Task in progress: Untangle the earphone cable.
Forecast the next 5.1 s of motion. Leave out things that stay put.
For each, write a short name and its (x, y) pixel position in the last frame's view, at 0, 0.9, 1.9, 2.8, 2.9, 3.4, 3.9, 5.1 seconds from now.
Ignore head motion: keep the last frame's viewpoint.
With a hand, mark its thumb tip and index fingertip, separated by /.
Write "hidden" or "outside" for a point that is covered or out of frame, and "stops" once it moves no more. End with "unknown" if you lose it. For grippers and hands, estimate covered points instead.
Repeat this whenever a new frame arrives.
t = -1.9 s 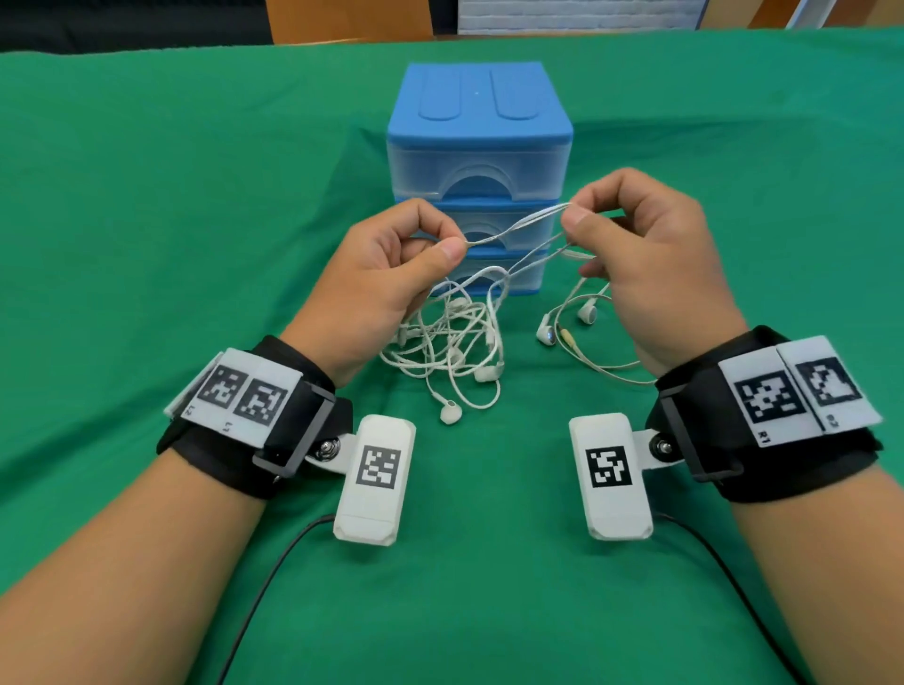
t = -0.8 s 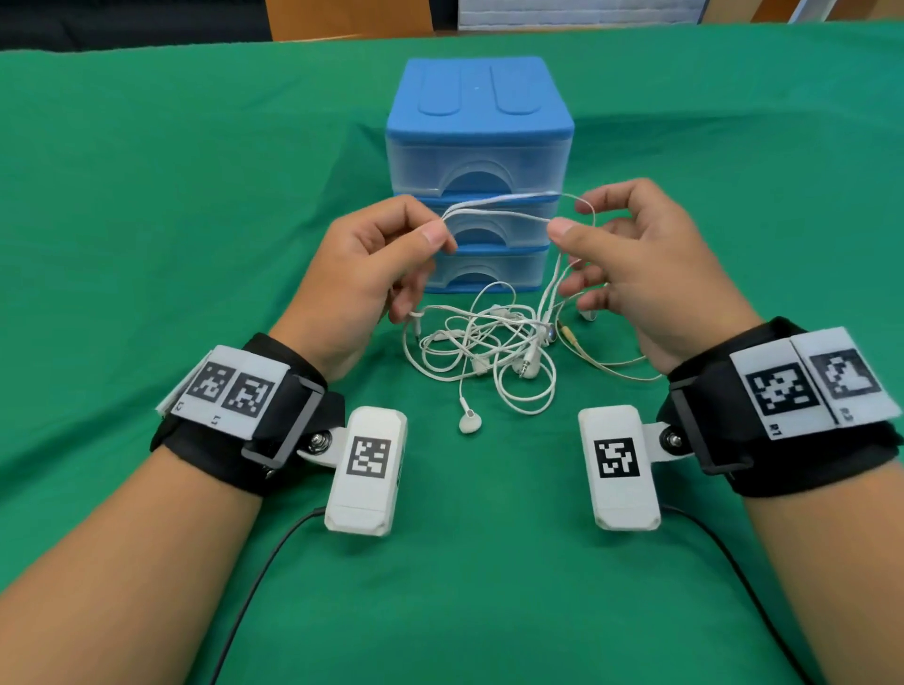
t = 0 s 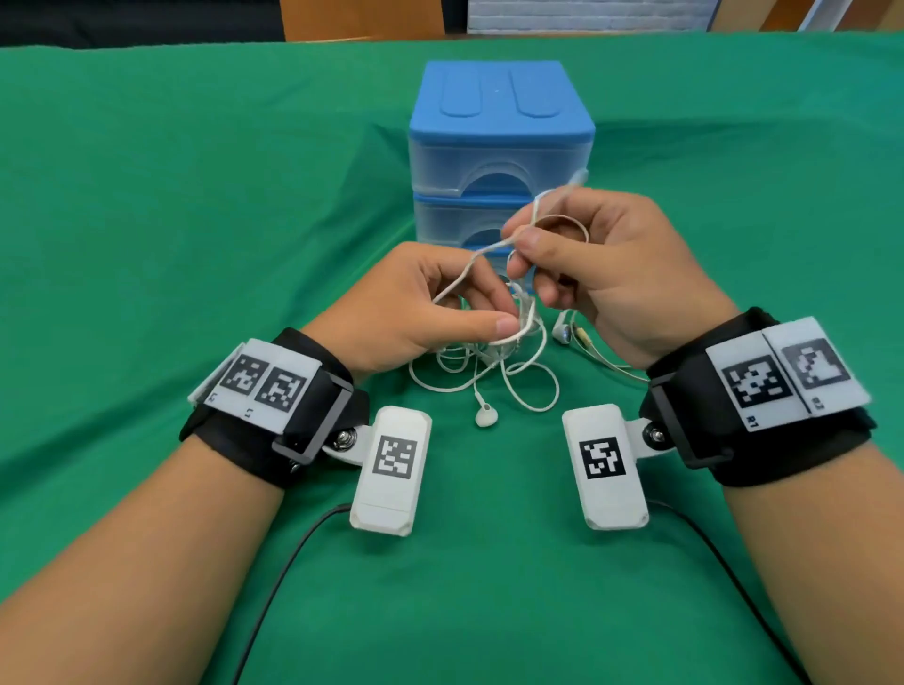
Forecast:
tangled white earphones: (497, 322) (491, 307) (482, 299) (477, 309) (477, 309) (527, 312) (535, 313) (479, 283)
left hand: (512, 328)/(505, 315) (509, 288)/(485, 290) (497, 279)/(488, 279) (483, 260)/(486, 275) (480, 257)/(485, 273) (449, 232)/(460, 240) (409, 201)/(433, 211) (479, 251)/(496, 256)
right hand: (517, 237)/(513, 238) (531, 244)/(523, 237) (554, 222)/(558, 212) (606, 220)/(613, 233) (606, 221)/(613, 233) (644, 178)/(642, 189) (630, 171)/(624, 179) (545, 245)/(545, 234)

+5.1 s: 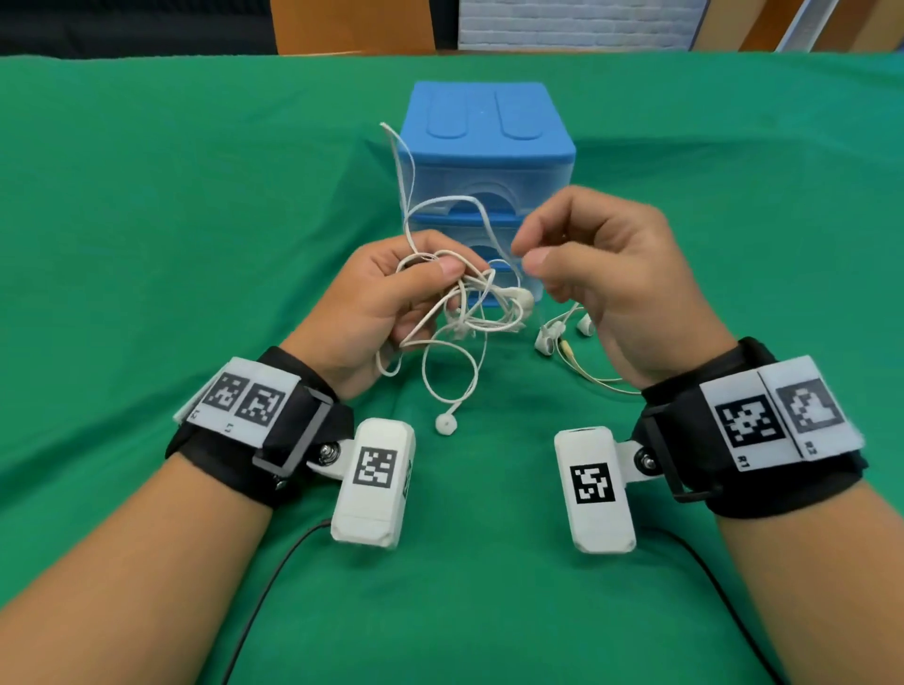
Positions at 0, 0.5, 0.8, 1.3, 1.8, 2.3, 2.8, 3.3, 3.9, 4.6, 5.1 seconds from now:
tangled white earphones: (463, 299) (458, 289) (466, 309) (478, 314) (477, 326) (480, 326) (474, 319) (475, 317) (476, 326) (482, 324) (484, 336)
left hand: (463, 268)/(480, 274) (435, 251)/(454, 256) (451, 266)/(463, 290) (469, 305)/(470, 283) (482, 280)/(460, 305) (482, 305)/(475, 309) (477, 290)/(478, 298) (474, 277)/(477, 283) (480, 287)/(484, 288) (477, 305)/(484, 274) (482, 308)/(491, 295)
right hand: (526, 264)/(526, 253) (501, 288)/(508, 286) (524, 252)/(522, 256) (509, 270)/(527, 265) (521, 269)/(522, 254) (525, 280)/(526, 267) (498, 333)/(495, 300) (491, 322)/(527, 308) (514, 293)/(508, 299) (518, 264)/(523, 268) (507, 293)/(515, 294)

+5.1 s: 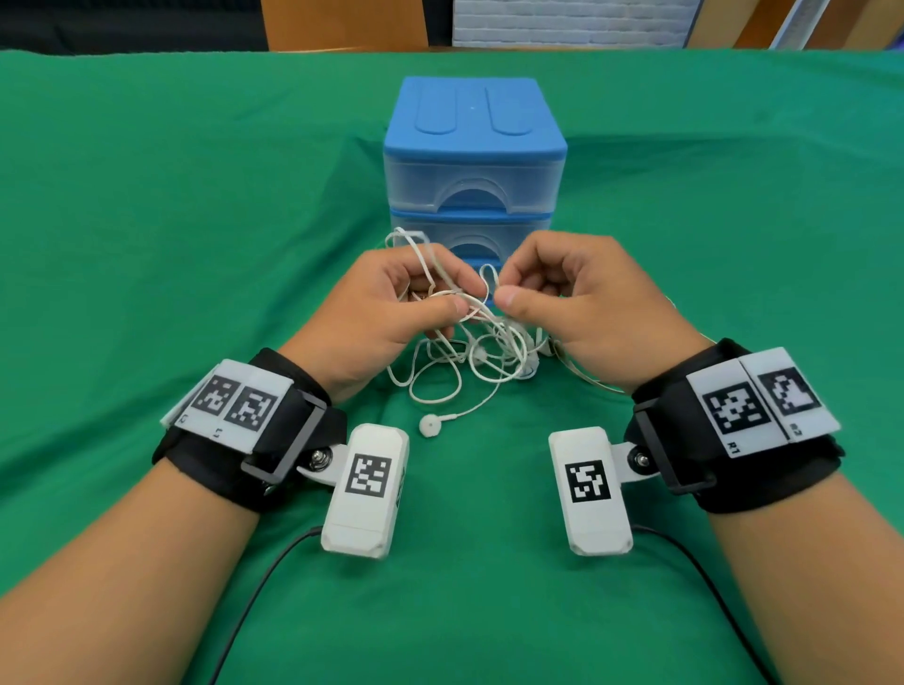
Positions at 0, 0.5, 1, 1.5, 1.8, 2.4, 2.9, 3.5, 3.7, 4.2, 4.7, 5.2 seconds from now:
tangled white earphones: (475, 336) (477, 339) (471, 330) (466, 334) (462, 327) (462, 313) (463, 326) (465, 337) (466, 334) (472, 345) (461, 341) (458, 342)
left hand: (472, 308)/(481, 294) (465, 309)/(481, 299) (462, 287)/(465, 280) (476, 283)/(460, 270) (496, 305)/(468, 259) (461, 257)/(459, 256) (453, 247)/(451, 251) (471, 275)/(466, 273) (471, 286)/(471, 281) (475, 302)/(472, 303) (465, 269)/(477, 277) (432, 271)/(462, 251)
right hand: (498, 293)/(506, 293) (529, 252)/(537, 262) (514, 305)/(497, 311) (482, 291)/(489, 301) (494, 283)/(493, 281) (518, 299)/(513, 291) (483, 299)/(481, 274) (532, 233)/(527, 244) (520, 236)/(521, 227) (495, 264)/(500, 249) (574, 208)/(572, 225) (514, 266)/(536, 283)

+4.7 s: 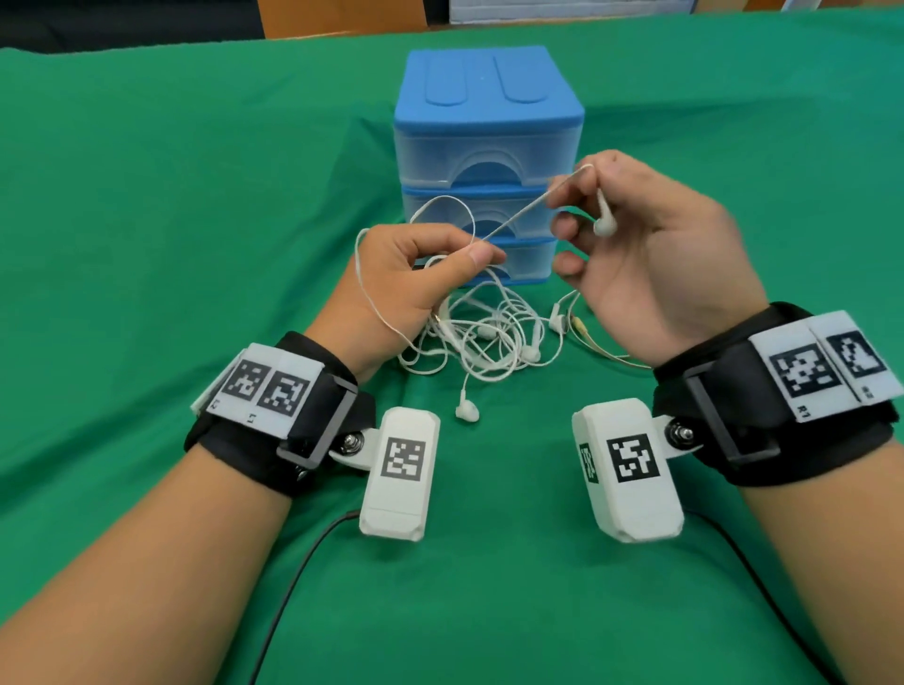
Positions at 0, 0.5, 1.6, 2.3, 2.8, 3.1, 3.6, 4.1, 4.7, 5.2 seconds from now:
tangled white earphones: (480, 319) (478, 320) (499, 327) (505, 325) (516, 315) (506, 335) (516, 343) (502, 332) (481, 371) (446, 335)
left hand: (482, 245)/(494, 254) (448, 249)/(479, 227) (481, 253)/(477, 242) (480, 245)/(473, 245) (417, 243)/(480, 247) (431, 165)/(431, 183) (530, 286)/(529, 287) (496, 251)/(508, 260) (496, 297)/(510, 290) (439, 211)/(448, 225)
right hand: (595, 175)/(595, 192) (532, 241)/(557, 256) (522, 239)/(530, 273) (554, 222)/(567, 228) (655, 142)/(664, 146) (542, 187)/(557, 192) (562, 162)/(574, 170) (593, 158)/(604, 169) (640, 154)/(648, 167) (668, 132)/(680, 150)

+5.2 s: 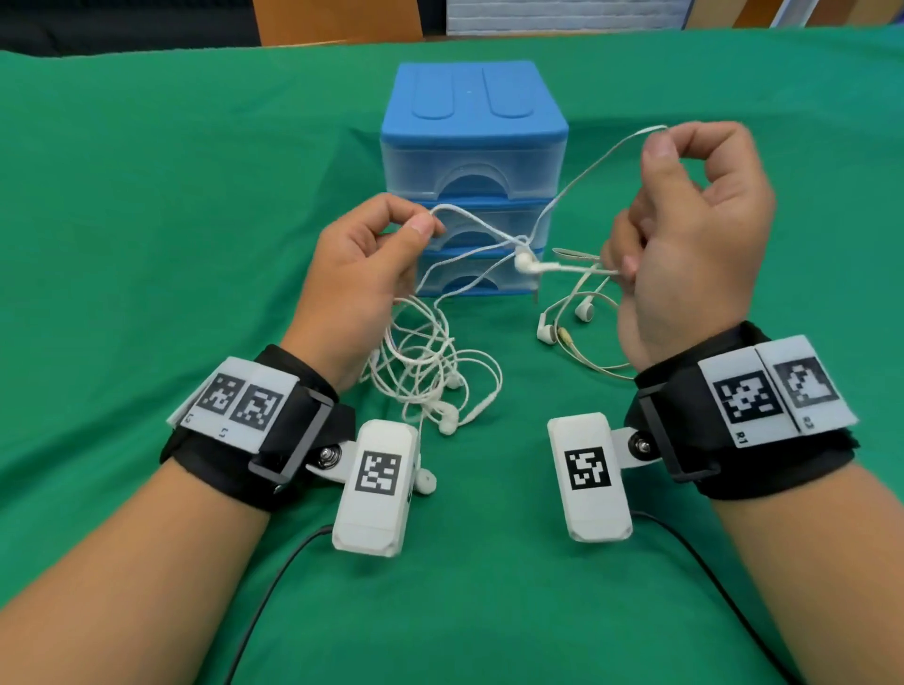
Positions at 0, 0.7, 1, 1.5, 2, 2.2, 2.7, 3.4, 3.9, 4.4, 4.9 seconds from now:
tangled white earphones: (431, 346) (425, 339) (437, 344) (440, 353) (446, 343) (464, 333) (462, 323) (465, 328) (486, 320) (508, 322) (506, 324)
left hand: (425, 223)/(434, 237) (386, 202)/(399, 214) (422, 210)/(430, 215) (451, 236)/(451, 244) (445, 299)/(469, 295) (458, 283)/(472, 269) (451, 251)/(453, 257) (456, 246)/(459, 266) (389, 200)/(406, 248) (420, 249)/(460, 248) (486, 276)/(493, 278)
right hand: (648, 150)/(659, 168) (635, 184)/(646, 191) (565, 205)/(560, 186) (511, 224)/(516, 237) (717, 125)/(713, 147) (690, 177)/(689, 183) (560, 241)/(528, 229) (467, 285)/(480, 280) (600, 210)/(616, 228) (615, 159)/(620, 185) (598, 156)/(595, 179)

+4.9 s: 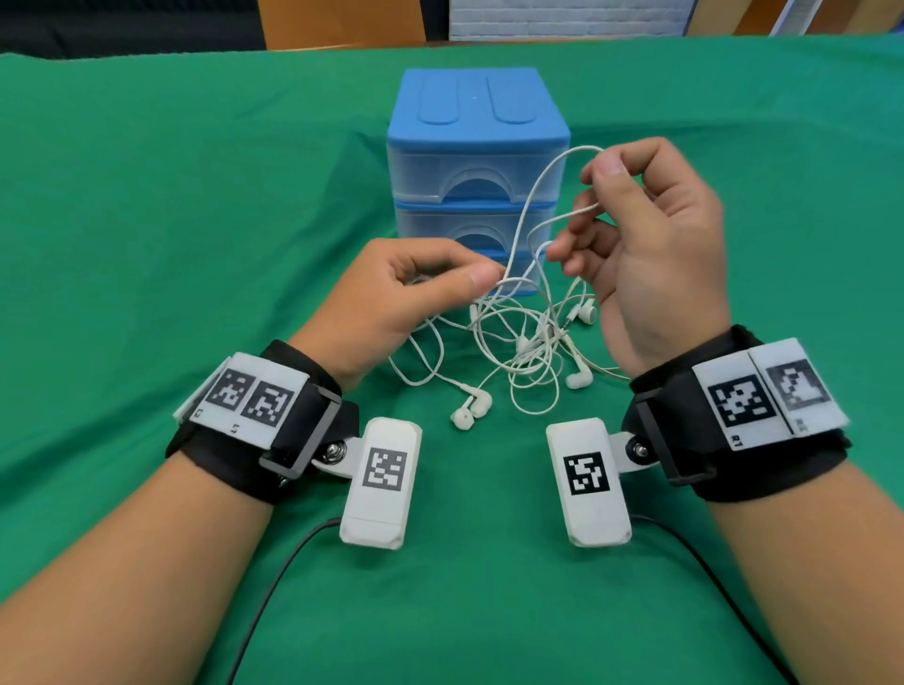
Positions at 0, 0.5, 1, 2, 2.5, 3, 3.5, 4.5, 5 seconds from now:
tangled white earphones: (508, 325) (507, 316) (484, 316) (491, 291) (494, 300) (487, 301) (479, 307) (484, 322) (483, 328)
left hand: (489, 278)/(496, 280) (478, 279)/(475, 295) (453, 244)/(473, 257) (445, 235)/(452, 254) (498, 289)/(494, 275) (495, 293)/(478, 277) (478, 275)/(486, 261) (498, 278)/(500, 272) (495, 312)/(493, 284)
right hand: (600, 161)/(597, 184) (590, 196)/(623, 140) (494, 273)/(507, 267) (562, 208)/(577, 210) (543, 213)/(575, 215) (521, 220)/(557, 225) (542, 232)/(566, 231) (499, 263)/(524, 247) (508, 223)/(510, 261)

